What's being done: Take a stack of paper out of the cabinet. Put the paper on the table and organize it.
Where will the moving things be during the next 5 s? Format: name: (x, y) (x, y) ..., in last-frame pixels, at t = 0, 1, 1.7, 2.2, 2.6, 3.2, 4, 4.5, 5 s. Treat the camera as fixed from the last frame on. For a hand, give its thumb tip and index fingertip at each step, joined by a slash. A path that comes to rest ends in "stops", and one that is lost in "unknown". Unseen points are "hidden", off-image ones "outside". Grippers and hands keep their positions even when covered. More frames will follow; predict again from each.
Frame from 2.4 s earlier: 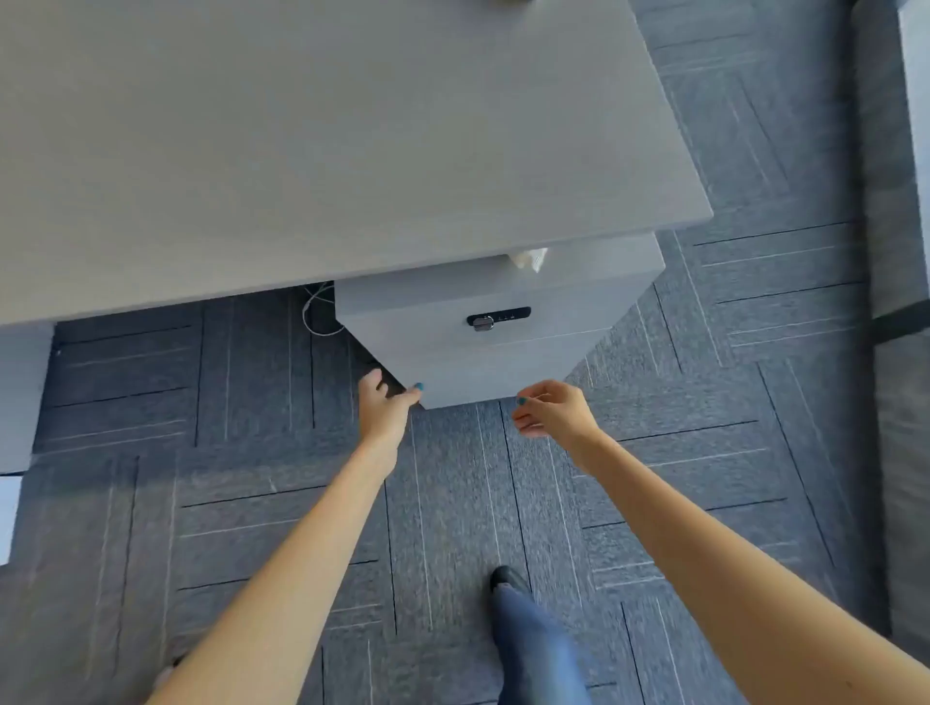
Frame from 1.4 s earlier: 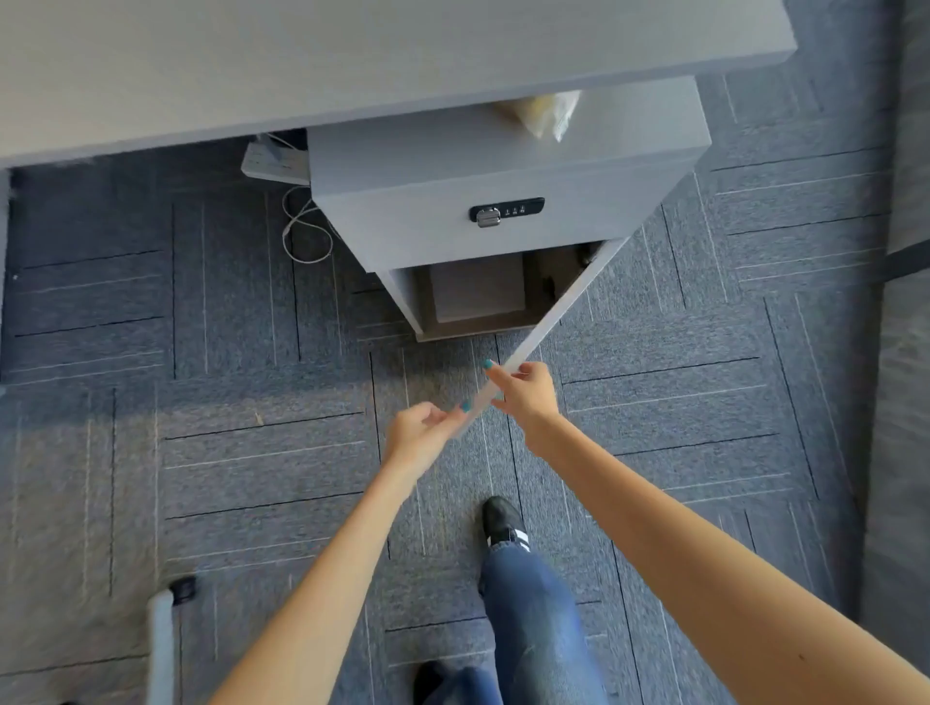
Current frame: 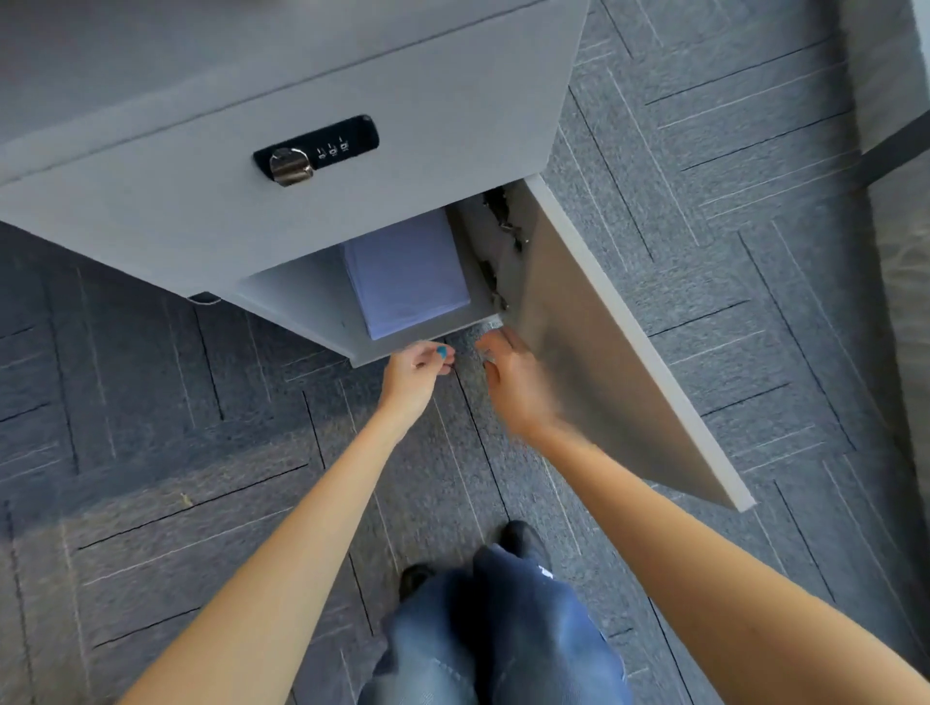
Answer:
stack of white paper: (407, 273) (407, 273) (399, 280) (401, 288) (406, 291) (398, 312) (319, 530) hidden hidden
left hand: (438, 351)/(450, 352) (395, 305)/(375, 283) (387, 301)/(356, 288) (389, 296)/(351, 303) (393, 303)/(386, 313) (384, 322)/(383, 318) (343, 523)/(327, 515) outside unknown
right hand: (504, 367)/(480, 348) (449, 285)/(464, 270) (443, 280)/(467, 267) (446, 284)/(450, 270) (449, 301)/(447, 278) (449, 324)/(450, 298) (530, 558)/(490, 496) outside unknown

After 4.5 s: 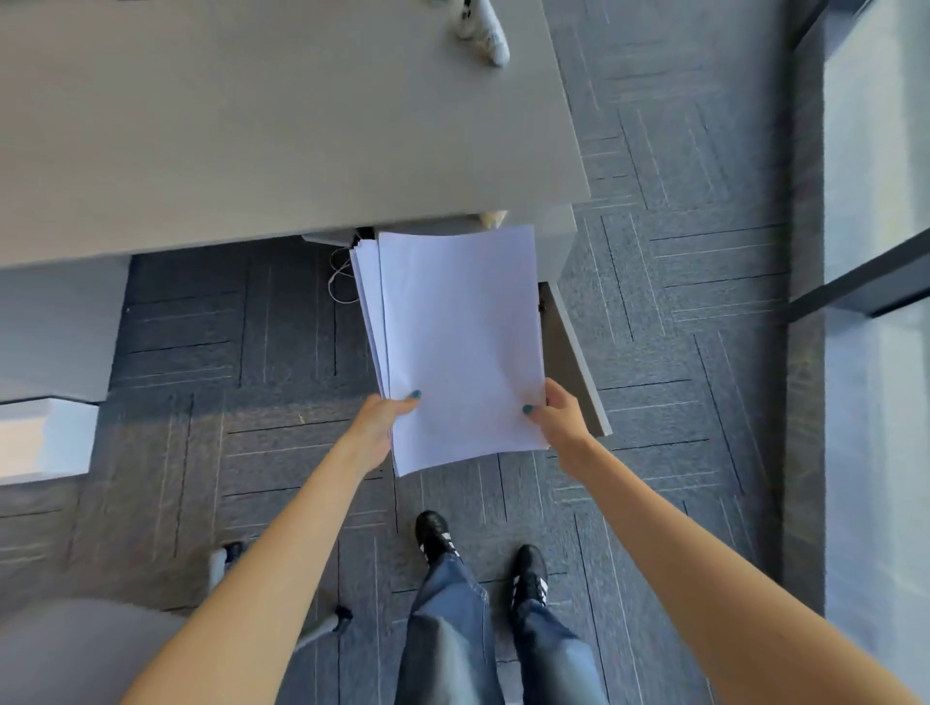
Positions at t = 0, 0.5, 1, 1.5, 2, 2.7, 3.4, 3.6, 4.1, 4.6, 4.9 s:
stack of white paper: (456, 346) (433, 183) (282, 29) outside outside outside outside outside (257, 11) (274, 48) (283, 60)
left hand: (426, 396)/(423, 392) (392, 282)/(389, 254) (248, 88)/(265, 99) outside outside outside outside outside outside (236, 14)/(225, 23) (240, 22)/(220, 23)
right hand: (540, 422)/(525, 408) (552, 302)/(524, 263) (417, 157)/(394, 122) (375, 61)/(371, 61) outside outside outside outside outside (320, 14)/outside (323, 19)/(337, 13)

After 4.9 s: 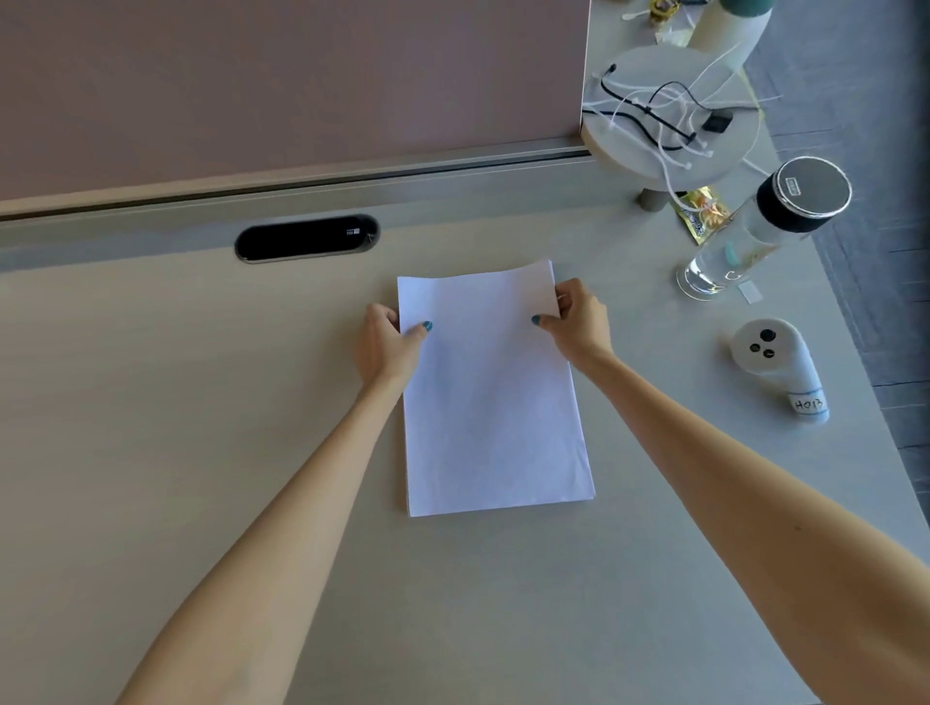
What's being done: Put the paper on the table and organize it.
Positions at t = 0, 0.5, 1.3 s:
left hand: (425, 323)/(398, 327) (442, 329)/(433, 299) (454, 344)/(447, 305)
right hand: (538, 321)/(552, 305) (517, 326)/(517, 291) (512, 346)/(517, 299)

